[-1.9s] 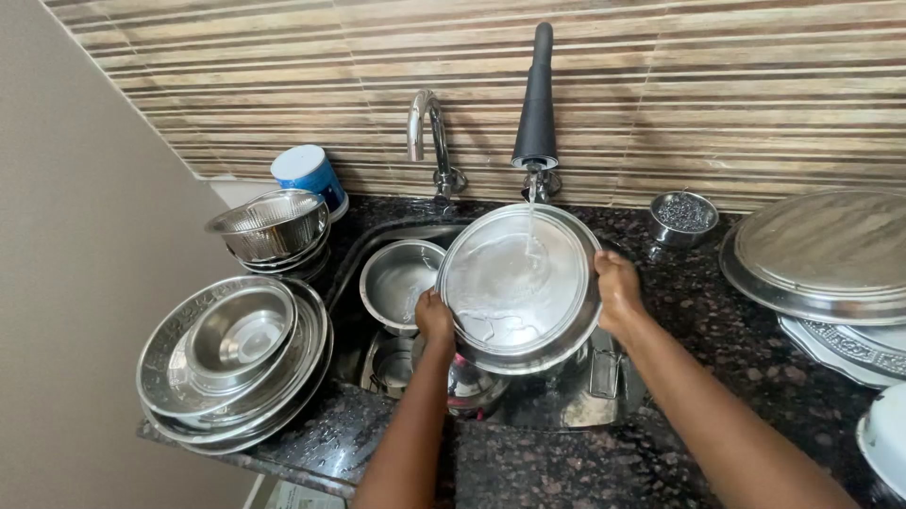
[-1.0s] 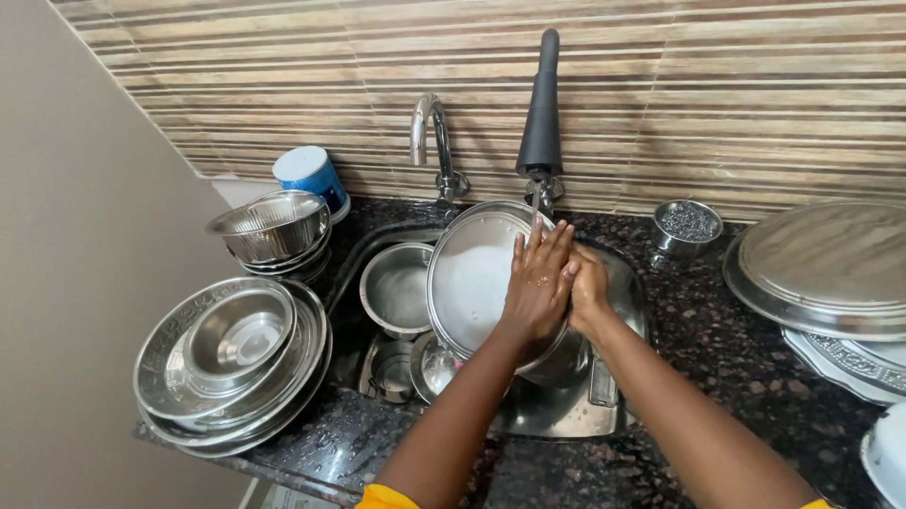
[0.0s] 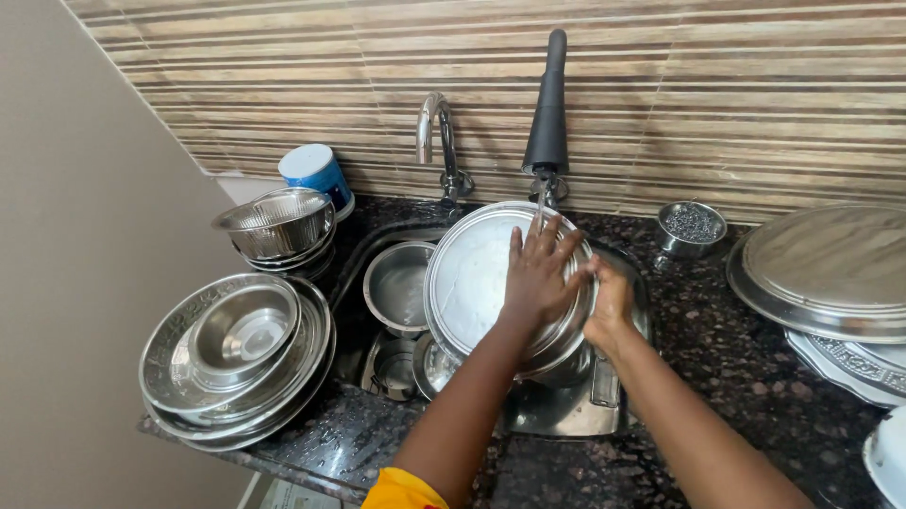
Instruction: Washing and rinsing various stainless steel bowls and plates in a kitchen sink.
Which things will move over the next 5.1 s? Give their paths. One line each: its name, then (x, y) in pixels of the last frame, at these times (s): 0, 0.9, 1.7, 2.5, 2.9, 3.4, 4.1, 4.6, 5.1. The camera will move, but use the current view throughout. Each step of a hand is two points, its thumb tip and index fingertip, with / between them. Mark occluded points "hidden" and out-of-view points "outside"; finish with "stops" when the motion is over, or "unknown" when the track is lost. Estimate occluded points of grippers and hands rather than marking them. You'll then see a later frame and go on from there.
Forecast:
round stainless steel plate: (510, 288) (492, 286) (497, 285) (540, 304) (479, 298) (710, 310) outside outside outside
left hand: (593, 266)/(572, 227) (423, 267)/(422, 243) (410, 297)/(454, 297) (442, 295)/(441, 276) (458, 282)/(444, 262) (751, 319)/(744, 281) outside outside outside
right hand: (596, 260)/(591, 261) (559, 295)/(545, 295) (526, 285)/(519, 280) (499, 271)/(516, 243) (488, 351)/(492, 343) (847, 348)/(833, 333) outside outside outside

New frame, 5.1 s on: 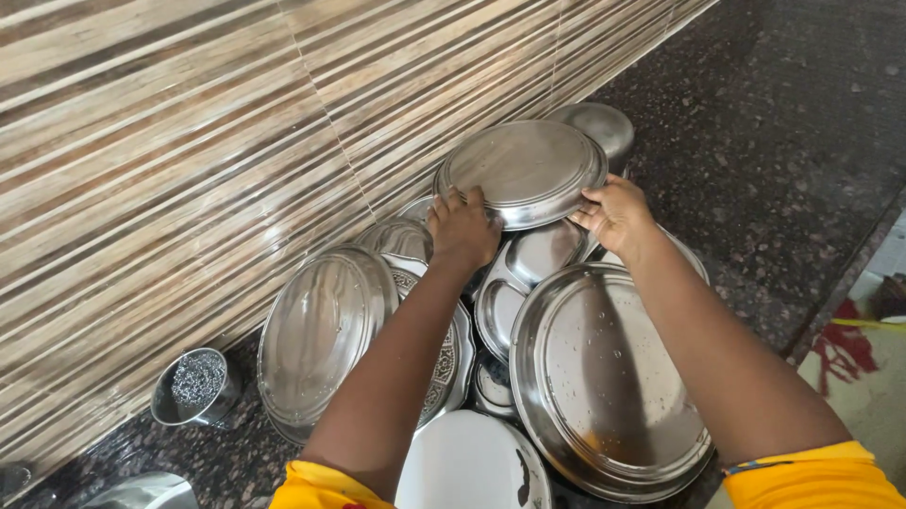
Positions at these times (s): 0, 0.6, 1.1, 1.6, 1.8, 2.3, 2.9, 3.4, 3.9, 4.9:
round stainless steel plate: (521, 174) (507, 185) (475, 210) (475, 210) (475, 210) hidden hidden hidden hidden hidden
left hand: (500, 219)/(473, 189) (491, 221)/(474, 195) (441, 311)/(449, 296) outside outside outside outside outside outside outside
right hand: (585, 188)/(586, 173) (590, 190)/(591, 178) (504, 267)/(493, 238) outside outside outside outside outside outside outside

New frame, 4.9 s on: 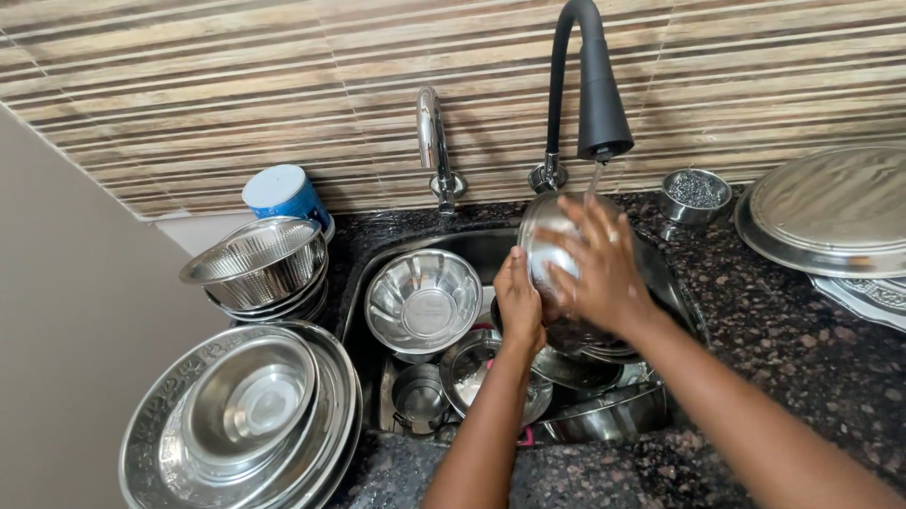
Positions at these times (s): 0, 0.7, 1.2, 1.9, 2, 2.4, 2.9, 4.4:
smooth stainless steel mixing bowl: (573, 271) (621, 268) (595, 256) (588, 279) (597, 273) (602, 271) (613, 229) (588, 268)
left hand: (515, 250)/(542, 248) (532, 244)/(561, 254) (508, 256)/(532, 248) (625, 215)/(619, 202) (599, 194)/(585, 200) (612, 214)/(595, 184) (514, 200)/(542, 209) (519, 263)/(529, 272)
right hand: (547, 257)/(537, 227) (703, 186)/(687, 192) (675, 226)/(663, 232) (631, 236)/(618, 235) (630, 240)/(617, 235) (618, 234)/(610, 219) (593, 293)/(567, 255) (539, 293)/(525, 285)

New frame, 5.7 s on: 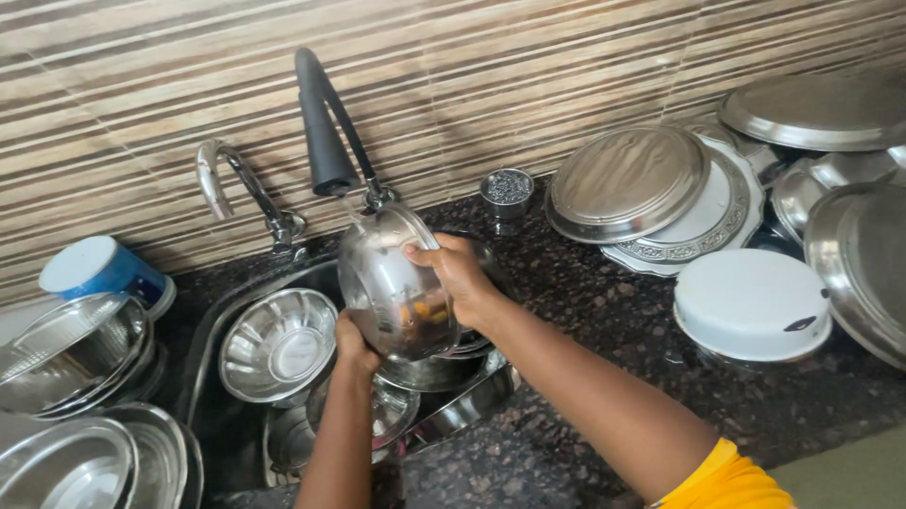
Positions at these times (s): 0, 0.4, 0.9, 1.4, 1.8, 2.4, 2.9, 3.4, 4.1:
smooth stainless steel mixing bowl: (398, 283) (407, 272) (421, 276) (414, 276) (416, 266) (438, 263) (396, 265) (430, 281) (433, 287)
left hand: (351, 306)/(377, 294) (343, 244)/(370, 253) (427, 220)/(420, 193) (422, 260)/(396, 231) (404, 217)/(386, 196) (428, 204)/(427, 195) (362, 201)/(372, 217) (395, 215)/(393, 217) (407, 219)/(396, 214)
right hand: (404, 249)/(400, 248) (420, 234)/(412, 237) (431, 208)/(412, 210) (385, 218)/(380, 225) (401, 190)/(390, 226) (422, 186)/(411, 214) (386, 241)/(387, 262) (411, 213)/(393, 242) (410, 195)/(404, 230)

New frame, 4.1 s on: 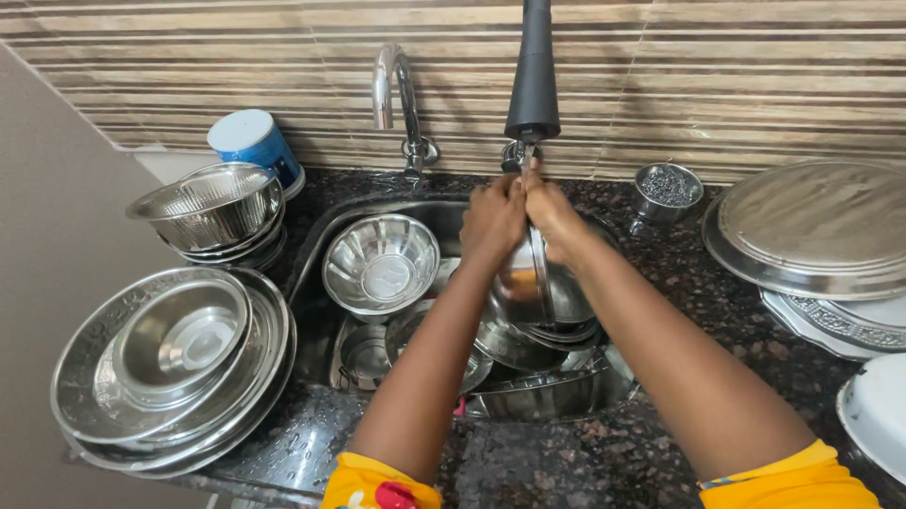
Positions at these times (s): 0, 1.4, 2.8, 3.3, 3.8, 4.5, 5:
smooth stainless steel mixing bowl: (524, 262) (485, 262) (514, 263) (521, 269) (516, 256) (579, 263) (534, 267)
left hand: (523, 183)/(510, 175) (436, 267)/(439, 250) (445, 269)/(446, 251) (453, 268)/(458, 246) (445, 269)/(444, 257) (484, 279)/(499, 263) (433, 259)/(491, 273)
right hand: (532, 159)/(512, 194) (540, 268)/(554, 235) (556, 203)/(562, 190) (467, 270)/(468, 234) (576, 192)/(574, 191) (658, 219)/(645, 217) (520, 326)/(490, 309)

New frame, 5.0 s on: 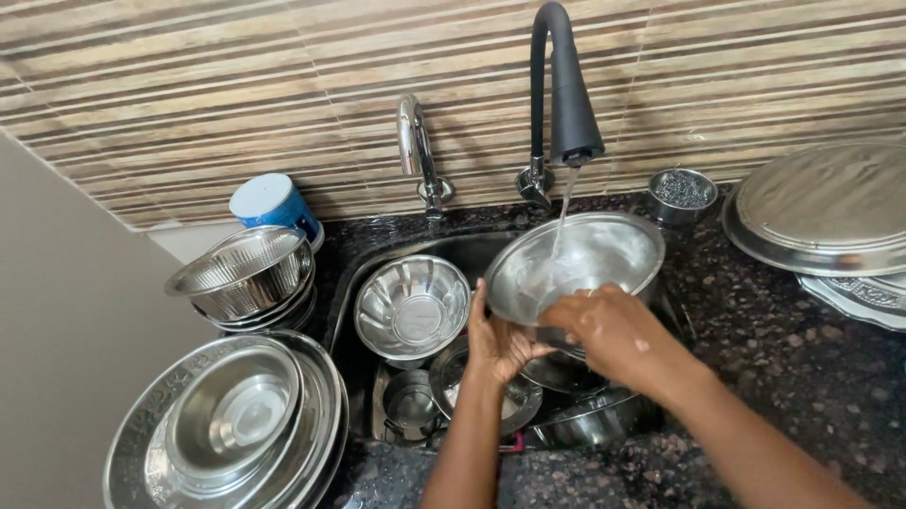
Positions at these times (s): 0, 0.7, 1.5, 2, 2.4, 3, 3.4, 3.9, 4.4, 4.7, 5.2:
smooth stainless steel mixing bowl: (576, 271) (572, 276) (576, 302) (567, 288) (574, 295) (574, 302) (564, 292) (560, 288) (614, 284) (716, 275) (780, 249)
left hand: (475, 280)/(528, 285) (512, 311)/(493, 261) (509, 315)/(497, 266) (506, 304)/(501, 279) (508, 311)/(496, 278) (505, 310)/(498, 270) (503, 306)/(488, 276) (497, 303)/(493, 279) (669, 266)/(604, 220) (843, 244)/(750, 196) outside/(832, 163)
right hand: (578, 330)/(545, 318) (561, 313)/(563, 321) (596, 321)/(588, 330) (579, 317)/(584, 318) (522, 255)/(509, 260) (531, 283)/(511, 268) (527, 322)/(522, 328) (529, 337)/(531, 345) (661, 281)/(641, 279) (800, 255)/(775, 255) (870, 232)/(850, 229)

